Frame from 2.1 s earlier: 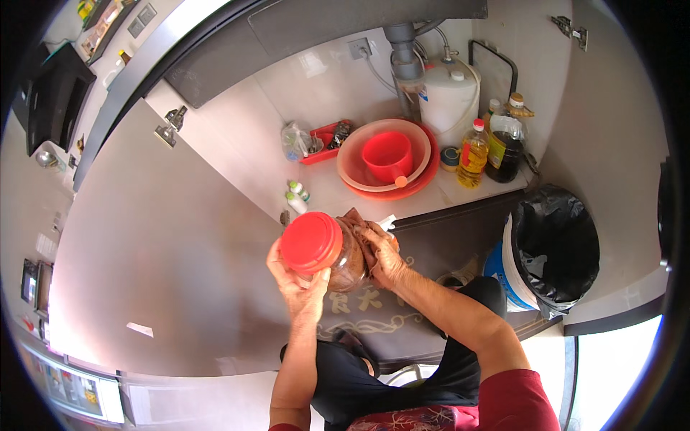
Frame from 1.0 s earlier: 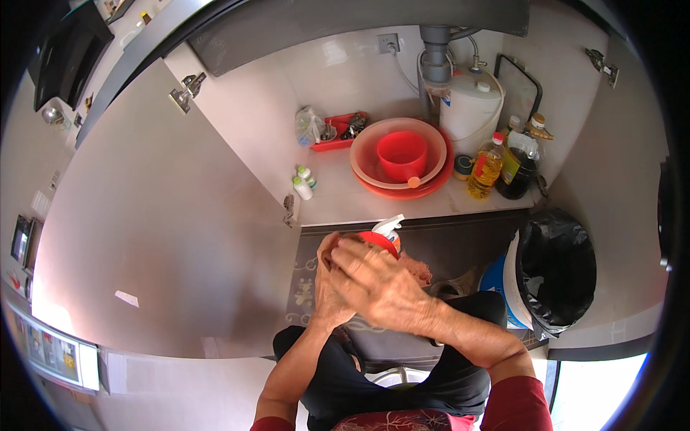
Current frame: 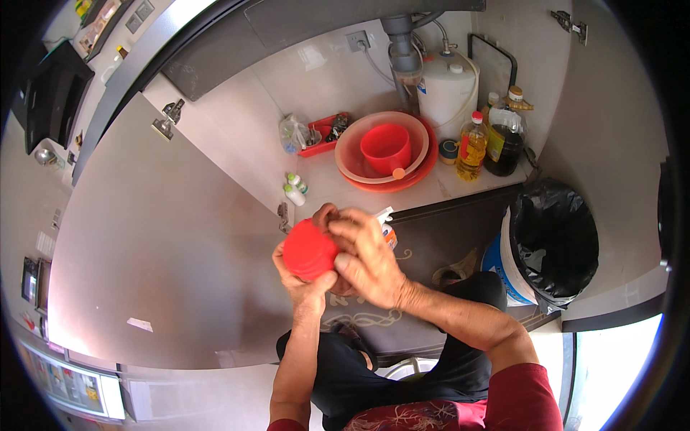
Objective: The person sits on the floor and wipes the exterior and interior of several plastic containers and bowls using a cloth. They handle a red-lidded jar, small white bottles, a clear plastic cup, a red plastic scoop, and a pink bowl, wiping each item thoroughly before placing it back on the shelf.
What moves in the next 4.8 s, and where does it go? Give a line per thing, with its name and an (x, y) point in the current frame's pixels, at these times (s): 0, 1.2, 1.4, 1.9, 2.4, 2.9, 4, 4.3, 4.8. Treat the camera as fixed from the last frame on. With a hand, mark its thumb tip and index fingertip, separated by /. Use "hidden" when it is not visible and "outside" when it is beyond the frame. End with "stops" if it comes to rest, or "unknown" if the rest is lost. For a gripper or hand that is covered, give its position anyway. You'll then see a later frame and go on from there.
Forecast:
clear plastic jar with red lid: (316, 254) (303, 248) (324, 256) (322, 269) (302, 247) (292, 237) (338, 261) (363, 268) (331, 263)
brown cloth: (329, 220) (337, 241) (360, 262) (354, 249) (345, 239) (349, 266) (388, 286) (386, 234) (366, 266)
left hand: (334, 272)/(289, 237) (322, 267)/(279, 232) (345, 282)/(292, 231) (291, 289)/(286, 241) (276, 269)/(265, 229) (283, 241)/(259, 228) (325, 286)/(325, 243) (369, 296)/(336, 237) (353, 295)/(313, 242)
right hand: (337, 260)/(336, 228) (335, 262)/(334, 227) (349, 230)/(338, 211) (326, 222)/(320, 226) (352, 213)/(330, 215) (347, 227)/(335, 221) (355, 234)/(353, 203) (382, 199)/(370, 210) (354, 254)/(345, 219)

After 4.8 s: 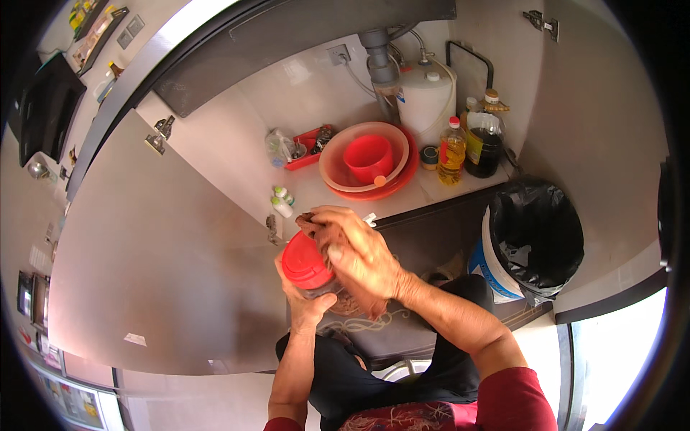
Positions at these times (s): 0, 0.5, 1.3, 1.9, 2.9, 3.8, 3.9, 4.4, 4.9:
clear plastic jar with red lid: (313, 265) (305, 261) (290, 243) (359, 279) (341, 276) (316, 262) (314, 258) (289, 256) (323, 281)
brown cloth: (343, 264) (334, 232) (331, 258) (359, 241) (360, 240) (362, 241) (363, 240) (340, 245) (356, 251)
left hand: (334, 294)/(296, 247) (298, 287)/(272, 243) (295, 260)/(265, 237) (379, 314)/(310, 239) (369, 313)/(298, 249) (321, 291)/(286, 248) (313, 291)/(286, 245) (295, 266)/(266, 248) (330, 312)/(300, 263)
right hand: (330, 253)/(322, 223) (339, 232)/(332, 225) (328, 264)/(337, 232) (350, 235)/(340, 235) (344, 248)/(332, 244) (344, 228)/(345, 235) (345, 222)/(344, 229) (332, 237)/(331, 227) (318, 227)/(305, 230)

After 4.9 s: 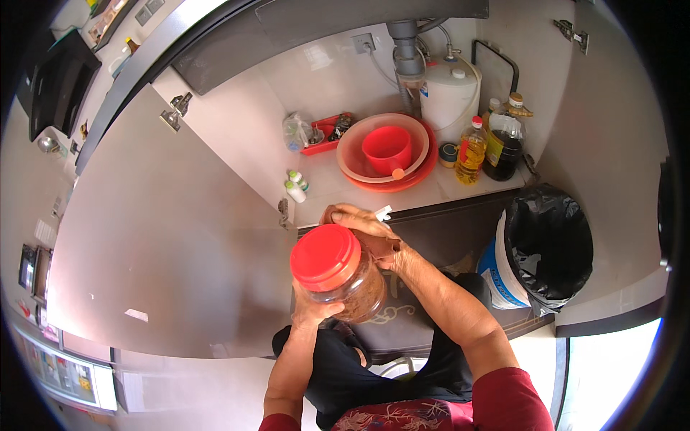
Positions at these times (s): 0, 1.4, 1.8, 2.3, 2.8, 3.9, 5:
clear plastic jar with red lid: (337, 272) (314, 261) (333, 272) (356, 272) (374, 275) stops
brown cloth: (372, 244) (358, 306) (367, 315) (371, 317) (383, 308) (397, 277) (392, 290)
small white bottle with green cap: (295, 192) (295, 192) (295, 192) (295, 192) (295, 192) hidden (310, 257)
small white bottle with green cap: (300, 181) (300, 181) (300, 181) (300, 181) (300, 181) (300, 181) (322, 253)
left hand: (340, 304)/(313, 250) (325, 266)/(297, 253) (350, 276)/(327, 260) (378, 281)/(350, 268) (394, 287)/(363, 271) (301, 180)/(290, 170) (328, 259)/(320, 252)
right hand: (336, 216)/(322, 217) (348, 306)/(336, 287) (370, 319)/(347, 307) (378, 328)/(370, 320) (389, 319)/(378, 309) (394, 291)/(391, 275) (401, 302)/(385, 283)

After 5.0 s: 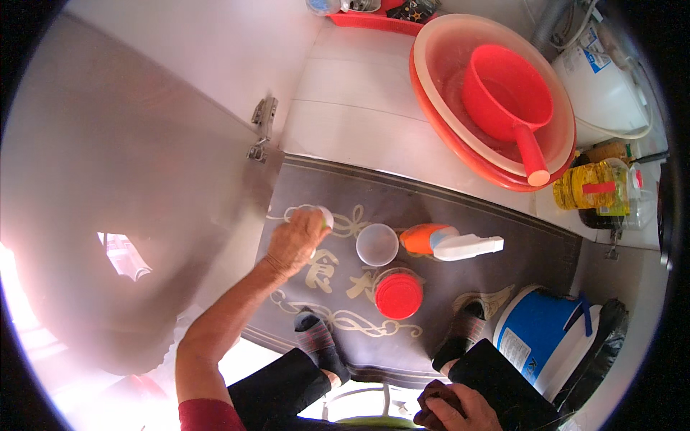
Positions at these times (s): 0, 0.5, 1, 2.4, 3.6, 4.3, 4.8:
brown cloth: (436, 403) (425, 417) (419, 421) hidden outside outside outside
small white bottle with green cap: (296, 219) (321, 287) (299, 300) outside outside outside outside
small white bottle with green cap: (320, 220) (330, 262) (324, 263) stops
left hand: (327, 231)/(317, 217) (340, 275)/(329, 252) (310, 279)/(300, 264) outside outside outside outside
right hand: (439, 423)/(434, 400) outside/(422, 415) outside/(415, 419) unknown

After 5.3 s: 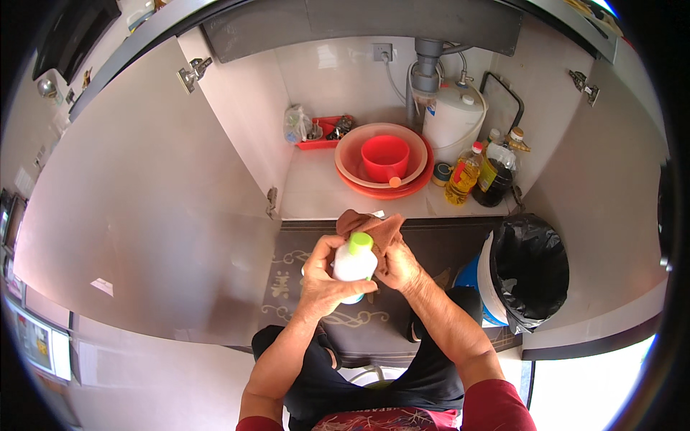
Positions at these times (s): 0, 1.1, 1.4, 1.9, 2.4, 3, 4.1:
brown cloth: (372, 230) (358, 226) (328, 257) (338, 249) (357, 233) (333, 264) (364, 245)
small white bottle with green cap: (355, 266) (338, 254) (306, 225) (320, 223) (338, 250) (292, 221) (324, 234)
left hand: (373, 284)/(347, 245) (334, 252)/(329, 230) (290, 230)/(314, 217) (299, 225)/(320, 213) (342, 246)/(329, 228) (281, 215)/(281, 212) (339, 234)/(315, 217)
right hand: (366, 235)/(354, 228) (344, 238)/(337, 217) (330, 264)/(336, 229) (340, 243)/(348, 217) (338, 250)/(333, 235) (336, 258)/(334, 241) (348, 252)/(346, 238)

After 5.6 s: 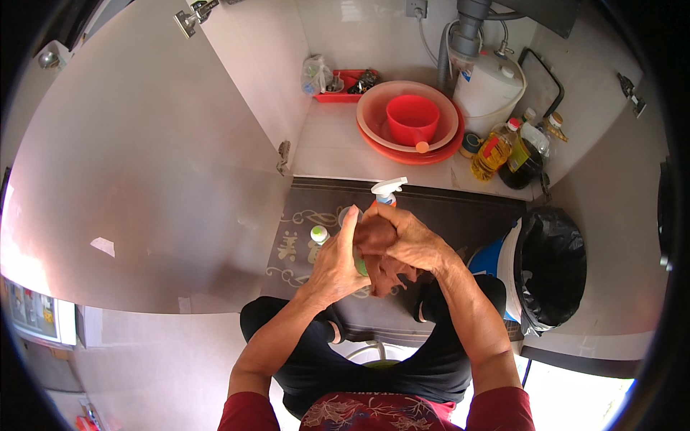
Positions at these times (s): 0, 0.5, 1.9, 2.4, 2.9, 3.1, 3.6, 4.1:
brown cloth: (379, 252) (367, 217) (360, 279) (374, 290) (387, 245) (390, 239) stops
small white bottle with green cap: (361, 264) (342, 231) (321, 217) (320, 190) (328, 150) (326, 144) (327, 137) (328, 133)
left hand: (383, 274)/(350, 205) (366, 241)/(341, 197) (326, 213)/(317, 202) (330, 190)/(315, 180) (340, 154)/(323, 143) (338, 148)/(322, 138) (336, 141)/(321, 131) (339, 133)/(323, 135)
right hand: (371, 258)/(364, 228) (359, 207)/(345, 210) (364, 285)/(363, 263) (380, 315)/(365, 276) (390, 261)/(388, 238) (396, 252)/(394, 233) (398, 246)/(398, 228) (393, 250)/(394, 228)

